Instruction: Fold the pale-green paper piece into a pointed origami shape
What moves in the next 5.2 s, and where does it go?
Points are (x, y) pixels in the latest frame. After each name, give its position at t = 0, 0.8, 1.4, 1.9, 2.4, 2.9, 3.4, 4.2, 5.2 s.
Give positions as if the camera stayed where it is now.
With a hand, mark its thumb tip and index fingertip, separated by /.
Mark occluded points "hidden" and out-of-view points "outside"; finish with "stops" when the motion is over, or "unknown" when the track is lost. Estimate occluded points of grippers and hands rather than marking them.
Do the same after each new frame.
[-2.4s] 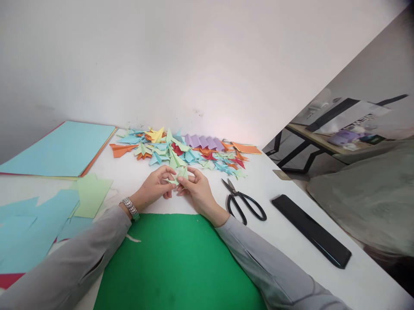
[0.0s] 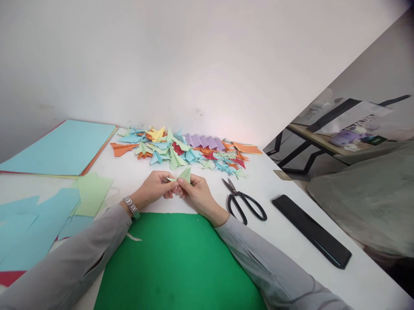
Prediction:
pale-green folded paper piece: (182, 177) (183, 176) (181, 178) (178, 173) (180, 175) (178, 174) (177, 175) (177, 170) (173, 172)
left hand: (183, 184)/(176, 187) (175, 169)/(175, 185) (181, 180)/(175, 183) (175, 173)/(169, 176) (181, 179)/(175, 180) (180, 179)/(174, 177) (181, 181)/(173, 176) (179, 174)/(171, 167) (178, 176)/(171, 182)
right hand: (177, 178)/(178, 188) (178, 177)/(179, 185) (186, 170)/(179, 186) (190, 168)/(184, 179) (177, 179)/(178, 188) (178, 177)/(178, 185) (176, 180)/(180, 188) (181, 175)/(182, 183) (186, 169)/(182, 182)

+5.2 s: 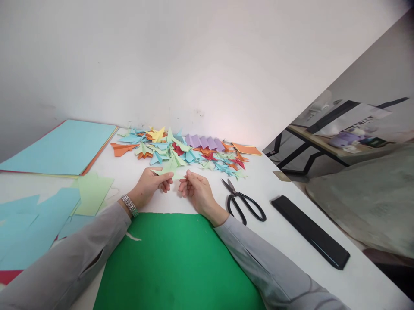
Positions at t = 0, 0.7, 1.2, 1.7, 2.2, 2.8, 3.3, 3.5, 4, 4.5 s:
left hand: (177, 175)/(171, 182) (172, 171)/(170, 159) (172, 173)/(174, 167) (170, 175)/(173, 175) (180, 180)/(168, 175) (177, 173)/(170, 170) (181, 179)/(172, 182) (177, 174)/(167, 184) (176, 170)/(165, 183) (180, 178)/(172, 183)
right hand: (185, 169)/(181, 181) (181, 175)/(182, 184) (183, 174)/(184, 172) (180, 178)/(176, 176) (176, 177)/(179, 184) (177, 178)/(181, 188) (180, 174)/(182, 184) (178, 177)/(183, 189) (175, 180)/(184, 190) (179, 174)/(182, 187)

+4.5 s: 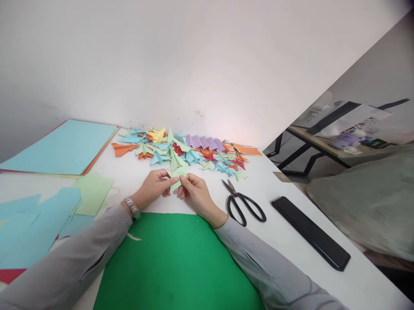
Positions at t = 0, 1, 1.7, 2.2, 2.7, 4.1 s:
left hand: (180, 179)/(173, 183) (174, 186)/(170, 193) (171, 180)/(165, 186) (172, 179)/(167, 178) (171, 175)/(162, 174) (171, 183)/(172, 185)
right hand: (179, 175)/(182, 187) (175, 186)/(176, 184) (176, 181)/(178, 188) (174, 181)/(172, 191) (172, 177)/(177, 188) (176, 171)/(176, 185)

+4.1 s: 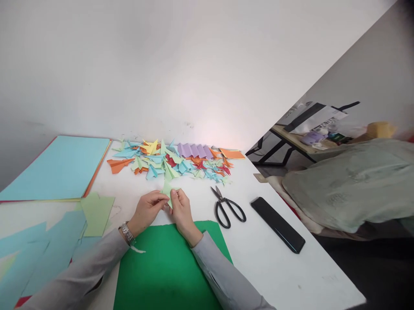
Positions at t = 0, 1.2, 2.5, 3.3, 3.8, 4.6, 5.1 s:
black-handled scissors: (225, 205) (197, 229) (182, 232) stops
left hand: (169, 200)/(169, 201) (166, 196)/(165, 191) (169, 199)/(168, 195) stops
right hand: (172, 188)/(173, 199) (193, 227)/(192, 227) (171, 222)/(173, 230) (170, 223)/(175, 233) stops

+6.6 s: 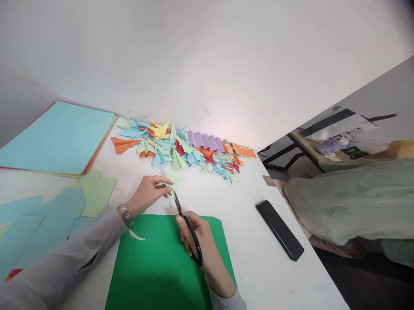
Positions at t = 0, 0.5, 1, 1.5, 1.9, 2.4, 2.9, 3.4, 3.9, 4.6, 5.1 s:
right hand: (176, 214)/(175, 222) (176, 213)/(176, 222) (176, 214)/(176, 222) (174, 214)/(174, 222) (175, 216)/(172, 217) (180, 214)/(170, 222) (177, 215)/(170, 223) (176, 216)/(172, 229) stops

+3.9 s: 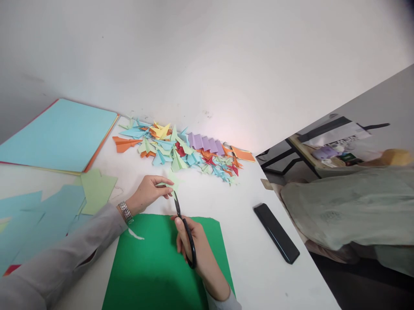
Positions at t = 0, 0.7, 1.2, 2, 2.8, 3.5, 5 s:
black-handled scissors: (184, 226) (184, 227) (184, 227) (183, 227) (219, 216) (226, 202) (226, 202)
right hand: (175, 215)/(171, 230) (173, 216)/(172, 230) (173, 216)/(172, 230) (172, 216)/(172, 231) (217, 217)/(217, 210) (173, 185)/(176, 169) (176, 187)/(171, 186)

